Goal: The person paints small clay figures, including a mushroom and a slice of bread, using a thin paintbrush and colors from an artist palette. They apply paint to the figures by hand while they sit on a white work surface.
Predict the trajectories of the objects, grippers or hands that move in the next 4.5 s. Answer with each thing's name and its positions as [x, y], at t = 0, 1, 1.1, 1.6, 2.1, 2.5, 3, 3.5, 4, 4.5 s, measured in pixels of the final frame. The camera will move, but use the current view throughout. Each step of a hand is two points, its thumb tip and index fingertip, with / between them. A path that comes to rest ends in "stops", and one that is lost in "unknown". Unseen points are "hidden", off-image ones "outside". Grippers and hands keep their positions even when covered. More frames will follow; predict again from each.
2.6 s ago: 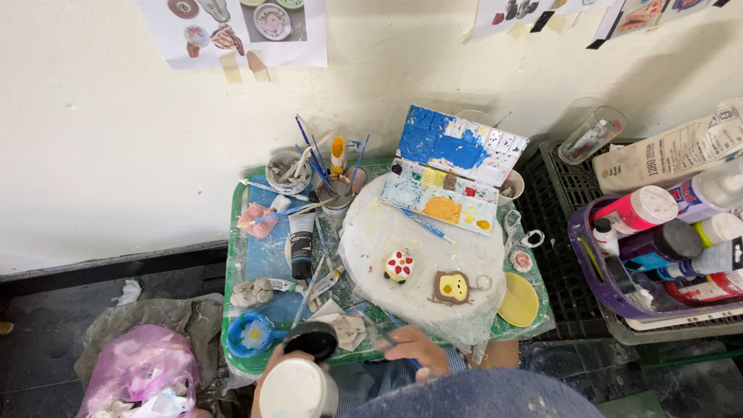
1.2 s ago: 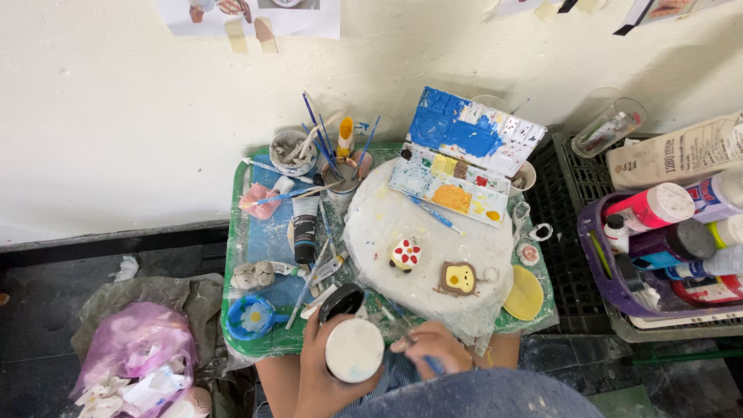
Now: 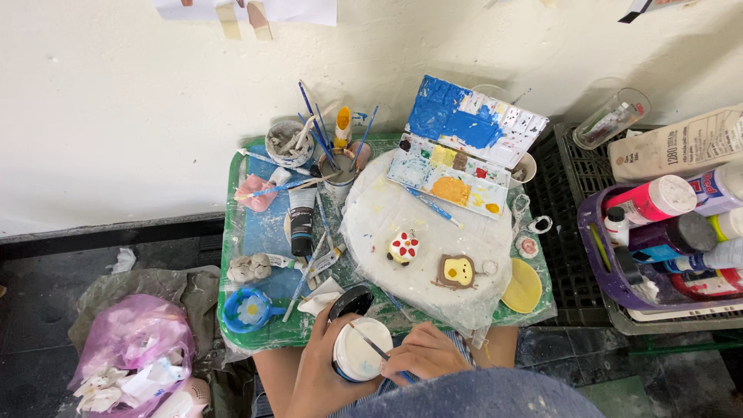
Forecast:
white paint jar: [361, 351] [365, 350] [366, 351] [364, 367] [339, 368] [343, 376] [338, 370] [351, 364] [344, 353] [328, 322]
black jar lid: [351, 304] [351, 307] [353, 307] [366, 320] [368, 322] [382, 332] [372, 320] [352, 303] [340, 295] [320, 265]
white inner jar seal: [363, 347] [368, 345] [369, 346] [394, 327] [393, 325] [387, 321] [372, 319] [352, 303] [340, 295] [320, 265]
thin blue paintbrush: [392, 361] [401, 363] [402, 362] [448, 329] [443, 325] [430, 324] [425, 333] [394, 374] [437, 340] [438, 315]
left hand: [381, 377]/[361, 316] [382, 379]/[360, 315] [384, 380]/[362, 315] [378, 393]/[368, 331] [339, 413]/[344, 341] [336, 408]/[337, 345] [344, 412]/[337, 342] [380, 387]/[358, 332] [368, 374]/[348, 325] [357, 336]/[325, 287]
right hand: [390, 376]/[393, 369] [389, 370]/[395, 360] [389, 369]/[396, 360] [423, 329]/[433, 321] [421, 321]/[431, 313] [407, 312]/[423, 307] [410, 326]/[412, 312] [378, 375]/[379, 359] [403, 340]/[406, 331] [433, 312]/[442, 307]

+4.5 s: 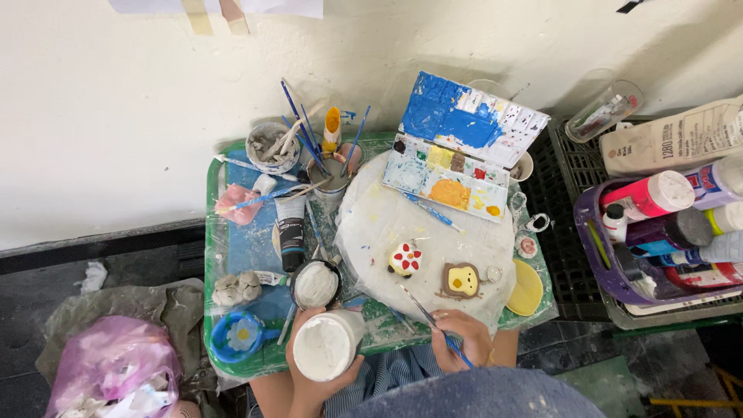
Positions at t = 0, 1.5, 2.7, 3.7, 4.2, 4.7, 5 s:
thin blue paintbrush: [441, 331] [445, 322] [469, 328] [514, 320] [459, 320] stops
folding paint palette: [462, 147] [462, 147] [462, 147] [441, 147] stops
red-spotted clay mushroom: [405, 259] [405, 259] [405, 259] [427, 267] stops
clay bread slice: [461, 280] [461, 280] [461, 280] [482, 261] stops
right hand: [436, 327]/[445, 322] [432, 314]/[445, 309] [459, 319]/[465, 311] [501, 296]/[504, 290] [451, 313]/[453, 304] [451, 307]/[449, 297] [450, 305]/[449, 296]

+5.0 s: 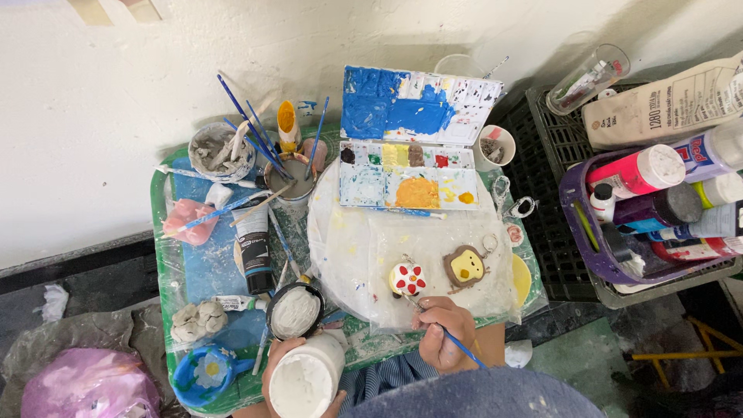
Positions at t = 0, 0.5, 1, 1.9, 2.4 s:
thin blue paintbrush: [447, 333] [452, 334] [457, 336] [480, 338] [482, 339]
right hand: [433, 322]/[430, 312] [437, 321]/[433, 309] [443, 324]/[440, 313] [440, 314]/[440, 305] [443, 314]/[446, 305]

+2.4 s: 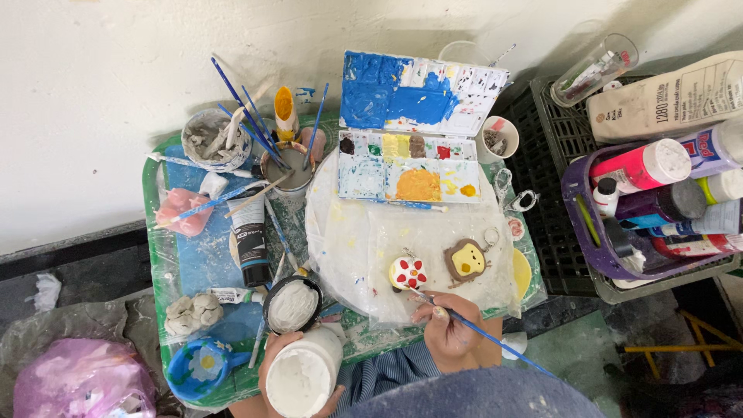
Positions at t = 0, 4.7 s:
thin blue paintbrush: [478, 331] [450, 336]

